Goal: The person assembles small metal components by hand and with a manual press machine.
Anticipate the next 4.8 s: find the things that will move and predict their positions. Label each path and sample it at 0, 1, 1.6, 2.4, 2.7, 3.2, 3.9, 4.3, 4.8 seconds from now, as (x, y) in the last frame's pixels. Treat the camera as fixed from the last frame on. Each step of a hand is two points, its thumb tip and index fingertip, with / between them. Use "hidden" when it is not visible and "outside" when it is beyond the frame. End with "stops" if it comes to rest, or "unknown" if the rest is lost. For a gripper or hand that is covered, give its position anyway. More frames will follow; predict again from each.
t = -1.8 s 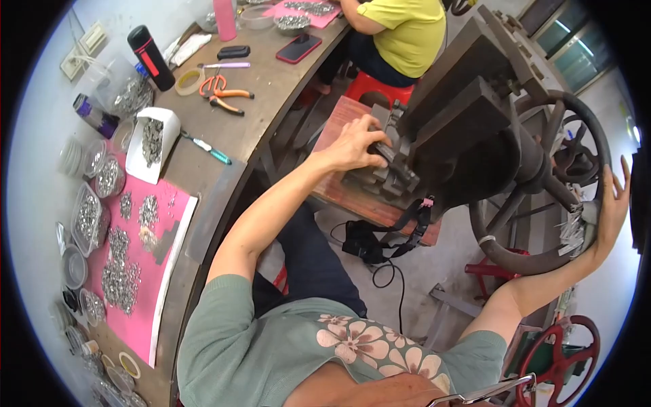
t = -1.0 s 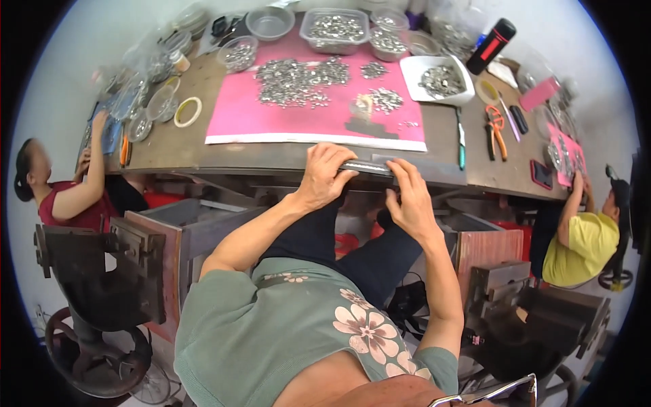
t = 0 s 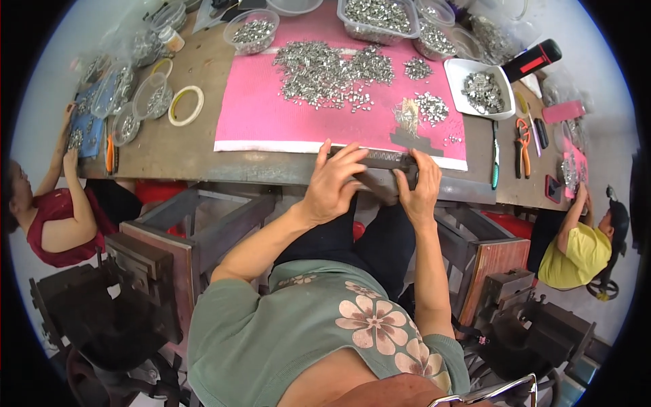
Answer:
long hinged steel jig: (378, 160) (364, 158) stops
left hand: (356, 179)/(361, 165) (359, 165)/(356, 134) (419, 131)/(423, 108) (421, 136)/(422, 133) (440, 141)/(441, 139) (416, 126)/(415, 122) (379, 139)/(380, 135) (385, 158)/(384, 153) (391, 147)/(393, 142)
right hand: (398, 171)/(413, 150) (412, 146)/(409, 141) (426, 140)/(427, 120) (458, 153)/(457, 147) (453, 154)/(453, 148) (452, 154)/(452, 148) (432, 136)/(435, 133) (401, 162)/(403, 157) (405, 163)/(404, 155)

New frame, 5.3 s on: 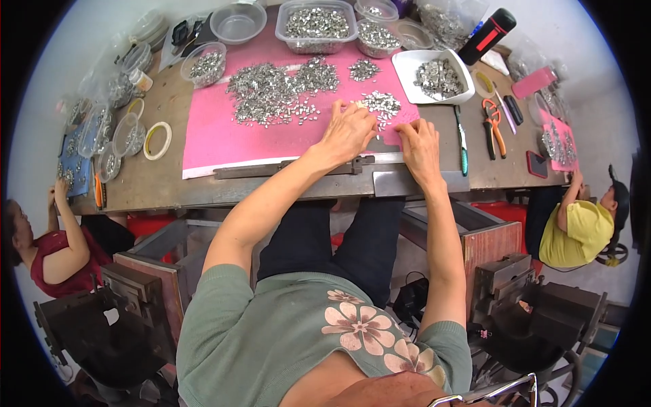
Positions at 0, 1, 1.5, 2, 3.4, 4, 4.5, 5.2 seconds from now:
long hinged steel jig: (298, 167) (298, 167) (298, 167) (298, 167) (298, 167) (298, 167) (312, 167) (297, 167)
left hand: (374, 133)/(371, 128) (327, 149)/(327, 145) (343, 162)/(335, 152) (340, 163)/(337, 156) (340, 164)/(339, 159) (325, 159)/(323, 155) (311, 152)/(308, 141) (298, 147)/(273, 117)
right hand: (403, 133)/(400, 127) (345, 167)/(346, 161) (409, 135)/(409, 127) (409, 131)/(411, 128) (403, 136)/(406, 133) (346, 167)/(346, 160) (354, 161)/(351, 155) (348, 154)/(345, 148)

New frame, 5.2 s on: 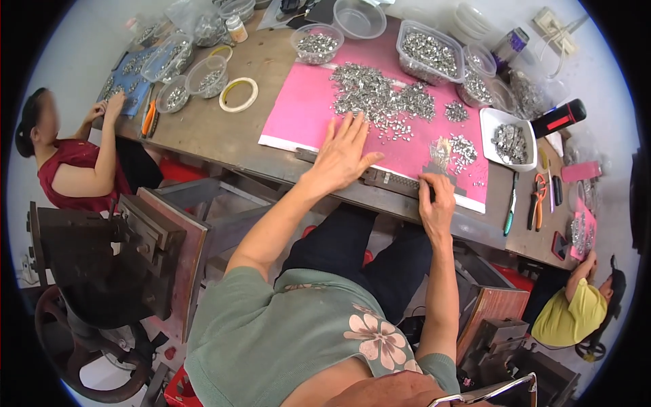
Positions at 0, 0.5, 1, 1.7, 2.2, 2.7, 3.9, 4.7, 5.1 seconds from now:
long hinged steel jig: (376, 177) (344, 168) stops
left hand: (383, 159)/(366, 121) (356, 139)/(354, 134) (369, 137)/(367, 134) (368, 136)/(368, 133) (388, 176)/(388, 172) (387, 180)/(388, 174) (394, 180)/(395, 176) (392, 181)/(394, 176) (390, 177)/(391, 172)
right hand: (421, 182)/(421, 176) (395, 148)/(394, 143) (394, 145)/(395, 142) (398, 147)/(399, 144) (401, 152)/(402, 150) (401, 185)/(403, 180) (408, 183)/(412, 180) stops

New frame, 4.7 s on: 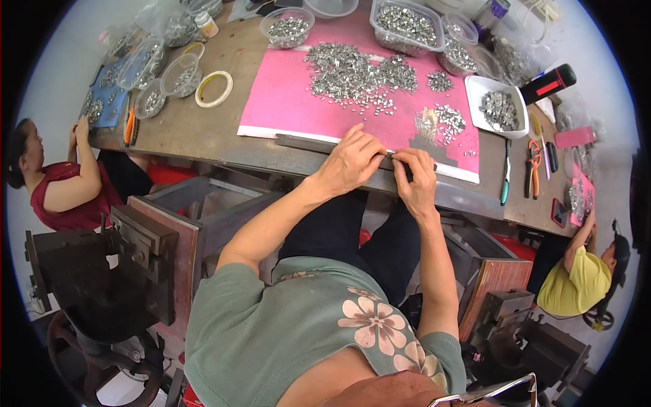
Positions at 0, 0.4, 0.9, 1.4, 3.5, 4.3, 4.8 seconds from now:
left hand: (379, 158)/(380, 152) (376, 154)/(376, 148) (352, 110)/(351, 107) (353, 114)/(351, 111) (395, 162)/(395, 157) (379, 141)/(377, 115) (369, 128)/(375, 109)
right hand: (397, 161)/(398, 156) (393, 159)/(396, 152) (368, 121)/(369, 116) (367, 121)/(369, 118) unknown

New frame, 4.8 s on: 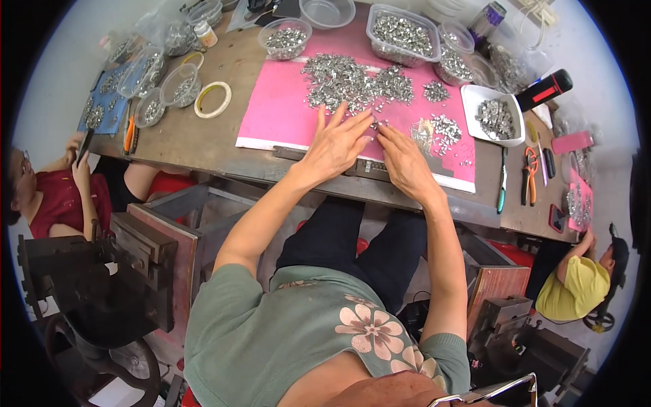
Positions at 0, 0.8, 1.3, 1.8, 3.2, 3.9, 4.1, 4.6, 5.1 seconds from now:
left hand: (366, 140)/(372, 120) (367, 143)/(362, 141) (366, 134)/(363, 131) (367, 132)/(366, 129) (369, 135)/(373, 130) (367, 133)/(367, 129) (368, 134)/(368, 128) (373, 159)/(371, 153) (367, 166)/(368, 159)
right hand: (387, 151)/(381, 135) (398, 152)/(399, 146) (402, 155)/(406, 150) (400, 152)/(404, 148) (400, 153)/(403, 149) (384, 168)/(386, 164) (386, 151)/(386, 147) (390, 151)/(392, 148) (381, 166)/(384, 163)

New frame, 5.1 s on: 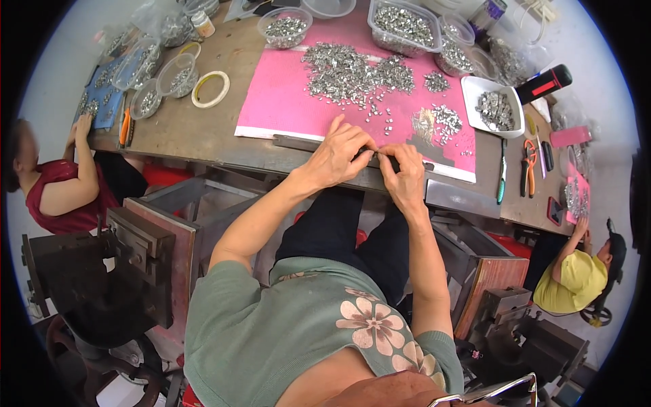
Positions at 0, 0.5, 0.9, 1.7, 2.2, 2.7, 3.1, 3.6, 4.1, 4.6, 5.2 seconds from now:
left hand: (368, 154)/(369, 147) (375, 155)/(371, 148) (377, 153)/(371, 146) (381, 158)/(383, 151) (382, 158)/(382, 152) (382, 159)/(385, 152) (382, 141)/(380, 135) (372, 127)/(372, 124) (392, 160)/(392, 154) (381, 116)/(380, 109) (375, 119)/(375, 111)
right hand: (382, 154)/(385, 152) (388, 134)/(394, 134) (391, 155)/(392, 152) (395, 153)/(396, 151) (391, 130)/(395, 129) (397, 159)/(399, 153) (398, 127)/(400, 125) (396, 127)/(398, 123) (402, 162)/(405, 157) (406, 132)/(405, 126) (386, 113)/(393, 113)

